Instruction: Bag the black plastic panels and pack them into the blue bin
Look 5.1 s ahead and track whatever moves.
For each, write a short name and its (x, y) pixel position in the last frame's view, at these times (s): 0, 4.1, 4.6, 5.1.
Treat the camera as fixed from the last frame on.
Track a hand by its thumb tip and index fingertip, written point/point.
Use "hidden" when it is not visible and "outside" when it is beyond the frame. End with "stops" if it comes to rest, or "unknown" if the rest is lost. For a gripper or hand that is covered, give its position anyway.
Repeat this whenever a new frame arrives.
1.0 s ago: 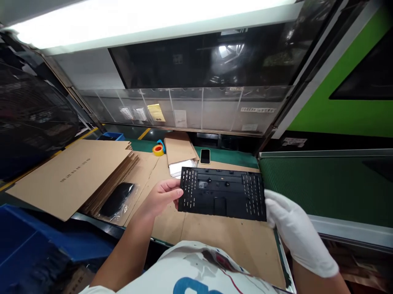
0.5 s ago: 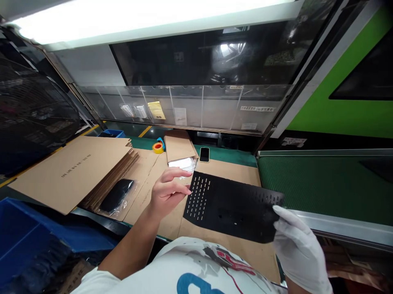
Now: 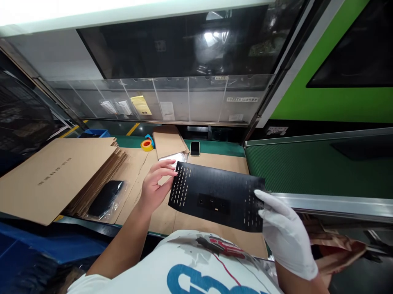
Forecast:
black perforated plastic panel: (216, 197) hidden hidden (202, 206)
left hand: (173, 176)/(176, 176) (173, 164)/(174, 165) (172, 161)/(172, 163) (170, 161)/(174, 162)

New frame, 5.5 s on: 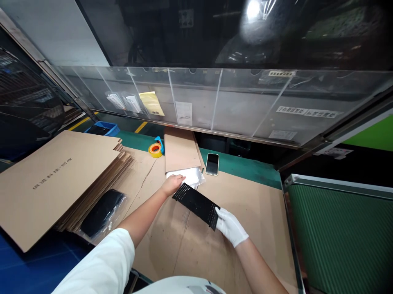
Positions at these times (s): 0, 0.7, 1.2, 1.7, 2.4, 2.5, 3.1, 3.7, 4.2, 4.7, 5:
black perforated plastic panel: (197, 205) (203, 193) (195, 188) (195, 187) (186, 201) (187, 202) (213, 260) outside outside outside outside
clear plastic bag: (189, 179) (190, 181) (190, 180) (189, 181) (180, 197) (179, 199) (206, 261) outside outside outside outside
left hand: (180, 182)/(186, 178) (181, 183)/(187, 180) (181, 187)/(189, 182) (183, 195)/(191, 190) (185, 225)/(196, 219) (184, 231)/(196, 225) (237, 275)/(246, 276) (218, 286)/(209, 256) (188, 272)/(189, 247) (194, 258)/(192, 228) outside/(272, 252)
right hand: (215, 208)/(212, 206) (216, 198)/(214, 196) (207, 195)/(207, 193) (206, 195)/(206, 193) (202, 210)/(200, 207) (204, 214)/(202, 209) (243, 276)/(235, 263) outside outside/(297, 293) outside (292, 293)/outside

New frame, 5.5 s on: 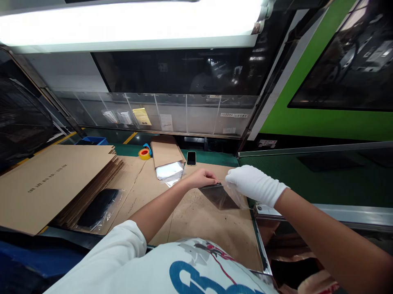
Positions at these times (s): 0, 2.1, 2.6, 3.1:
black perforated plastic panel: (219, 196) (164, 192) (102, 200) hidden
clear plastic bag: (222, 196) (167, 193) (106, 203) hidden
right hand: (238, 185)/(236, 187) (182, 194)/(179, 201) (136, 209)/(135, 214) unknown

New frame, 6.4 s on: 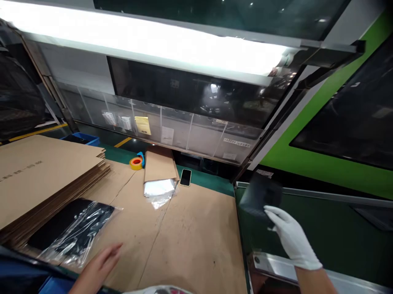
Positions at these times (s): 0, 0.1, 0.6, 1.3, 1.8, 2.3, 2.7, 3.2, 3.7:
black perforated plastic panel: (262, 196) (231, 206) (179, 239) (180, 236) (181, 233) (133, 216) (124, 235) (131, 234) (132, 240)
left hand: (135, 239)/(135, 231) (145, 229)/(145, 213) (128, 238)/(144, 225) (124, 263)/(141, 236) (156, 237)/(160, 206) (152, 242)/(163, 263) (160, 267)/(170, 285) (161, 268)/(171, 290) (164, 277)/outside
right hand: (259, 217)/(257, 213) (244, 224)/(241, 219) (206, 229)/(207, 214) (210, 216)/(212, 205) (201, 213)/(200, 206) (181, 230)/(194, 236) (177, 240)/(184, 250) (178, 246)/(186, 231) (171, 242)/(184, 244)

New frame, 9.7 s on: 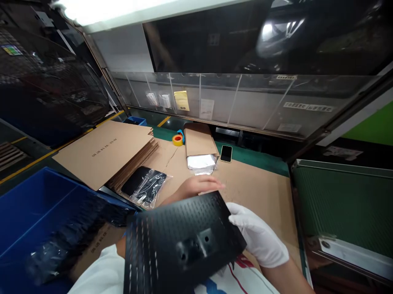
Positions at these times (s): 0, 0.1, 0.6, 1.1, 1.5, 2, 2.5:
black perforated plastic panel: (184, 243) (190, 218) (206, 188) (222, 202) (231, 210) (225, 219) (221, 223)
clear plastic bag: hidden hidden hidden (203, 165) (202, 178) (201, 178) (202, 186)
left hand: (213, 191)/(218, 189) (205, 182)/(210, 184) (181, 175)/(185, 175) (200, 175)/(202, 173) (200, 196)/(201, 190) (197, 194)/(200, 195) (198, 204)/(202, 203)
right hand: (227, 215)/(217, 210) (230, 209)/(219, 203) (231, 197)/(226, 192) unknown

